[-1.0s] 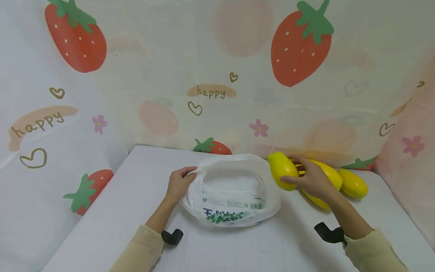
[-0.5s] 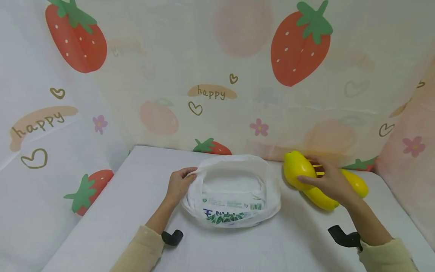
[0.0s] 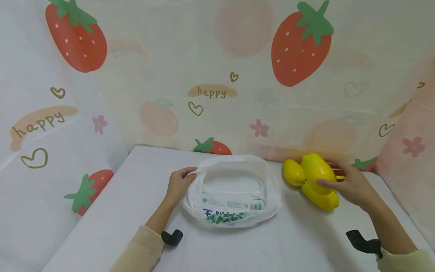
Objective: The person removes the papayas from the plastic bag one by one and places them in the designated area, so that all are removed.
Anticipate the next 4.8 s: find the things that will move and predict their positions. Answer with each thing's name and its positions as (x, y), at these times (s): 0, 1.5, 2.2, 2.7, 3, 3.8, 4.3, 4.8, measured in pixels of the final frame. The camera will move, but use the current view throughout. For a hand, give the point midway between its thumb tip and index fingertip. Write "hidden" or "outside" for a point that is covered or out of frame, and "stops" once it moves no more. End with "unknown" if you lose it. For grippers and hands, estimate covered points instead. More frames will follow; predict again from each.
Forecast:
yellow papaya: (319, 174) (353, 187) (355, 201) (354, 206) (353, 208) (352, 207) stops
right hand: (310, 166) (340, 179) (343, 191) (340, 196) (340, 198) (339, 199) (343, 193) (334, 191)

